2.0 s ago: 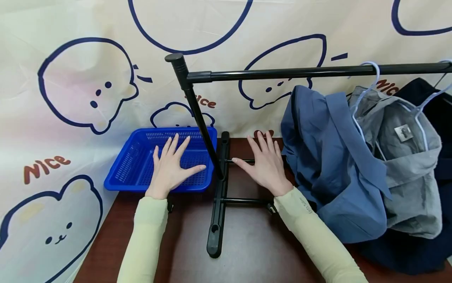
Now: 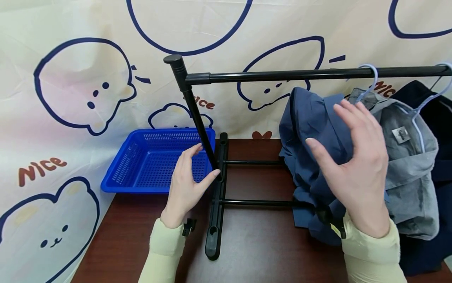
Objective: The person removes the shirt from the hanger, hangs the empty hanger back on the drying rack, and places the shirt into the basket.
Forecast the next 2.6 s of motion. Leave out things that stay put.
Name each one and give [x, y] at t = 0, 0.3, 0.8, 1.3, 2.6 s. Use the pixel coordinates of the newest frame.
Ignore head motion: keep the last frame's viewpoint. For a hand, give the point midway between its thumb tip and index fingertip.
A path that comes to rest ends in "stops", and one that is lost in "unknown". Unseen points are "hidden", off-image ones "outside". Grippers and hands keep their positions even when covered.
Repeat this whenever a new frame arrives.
blue shirt: [314, 161] [314, 161] [325, 163] [323, 161] [327, 164]
light blue hanger: [354, 127] [354, 127] [354, 128] [350, 127] [343, 143]
left hand: [205, 158] [212, 162] [220, 165] [223, 166] [232, 164]
right hand: [320, 122] [344, 117] [352, 128] [350, 134] [357, 146]

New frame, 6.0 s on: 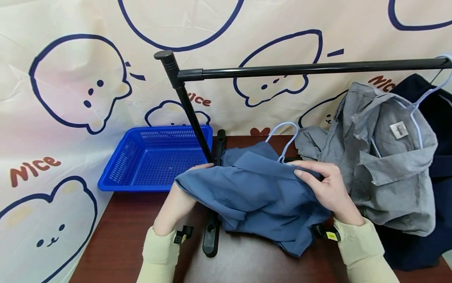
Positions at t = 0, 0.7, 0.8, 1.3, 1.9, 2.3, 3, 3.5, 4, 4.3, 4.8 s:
light blue hanger: [277, 175] [268, 176] [265, 176] [253, 177] [247, 175] [240, 170] [240, 170] [237, 169] [235, 170] [232, 171] [227, 172]
left hand: [202, 170] [200, 165] [209, 168] [218, 175] [213, 177] [207, 173] [206, 173] [207, 174] [213, 172] [222, 167] [224, 167]
right hand: [290, 169] [280, 170] [277, 170] [265, 172] [277, 170] [288, 166] [294, 173] [293, 171] [292, 170] [287, 170] [286, 171]

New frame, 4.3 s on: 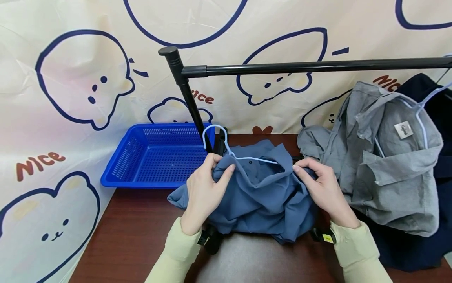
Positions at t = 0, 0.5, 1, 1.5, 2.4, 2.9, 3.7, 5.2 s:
blue shirt: [254, 193] [254, 195] [250, 195] [243, 187] [251, 197] [248, 197] [248, 200] [243, 200]
light blue hanger: [234, 169] [229, 170] [221, 165] [209, 161] [226, 170] [220, 166] [222, 166] [234, 172]
left hand: [224, 165] [226, 165] [214, 159] [203, 158] [223, 165] [212, 157] [216, 160] [231, 169]
right hand: [290, 169] [288, 169] [298, 170] [303, 167] [289, 184] [292, 193] [290, 183] unknown

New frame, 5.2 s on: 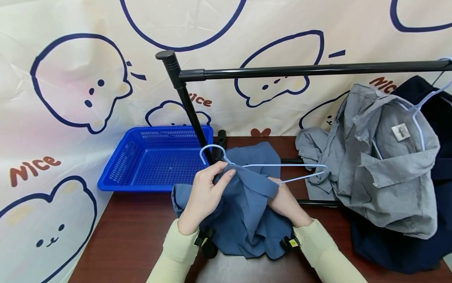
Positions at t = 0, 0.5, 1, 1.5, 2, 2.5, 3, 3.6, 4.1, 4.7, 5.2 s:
light blue hanger: [232, 175] [225, 172] [230, 173] [245, 185] [251, 189] [252, 188] [261, 186] [272, 185] [277, 187] [280, 188] [294, 184]
left hand: [229, 172] [221, 169] [223, 171] [239, 180] [243, 183] [242, 184] [237, 185] [230, 186] [235, 187] [237, 187] [230, 179]

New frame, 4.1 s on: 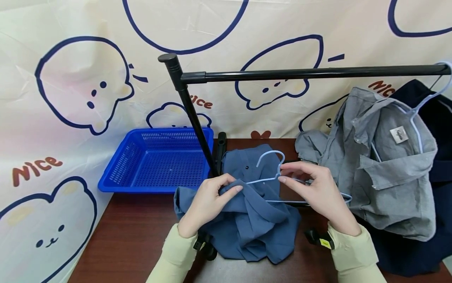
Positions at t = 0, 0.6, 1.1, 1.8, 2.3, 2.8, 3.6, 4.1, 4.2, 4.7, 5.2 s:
light blue hanger: [277, 189] [280, 189] [293, 186] [305, 181] [313, 172] [312, 171] [313, 172] [320, 155] [322, 151] [340, 135] [350, 126]
left hand: [235, 188] [237, 188] [229, 180] [216, 172] [217, 167] [220, 153] [231, 85] [237, 74] stops
right hand: [277, 173] [273, 176] [290, 169] [302, 165] [318, 157] [318, 156] [317, 155] [323, 138] [326, 133] [346, 112] [357, 100]

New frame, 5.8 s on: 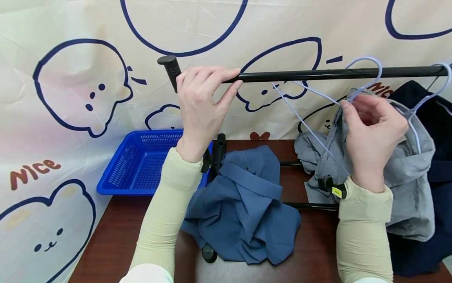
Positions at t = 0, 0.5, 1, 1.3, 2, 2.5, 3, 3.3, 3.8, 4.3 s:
light blue hanger: [341, 124] [342, 126] [352, 124] [351, 126] [346, 129] stops
right hand: [344, 98] [343, 103] [355, 100] [354, 102] [350, 105] [354, 102] [361, 101] [369, 102] [343, 112] [292, 135]

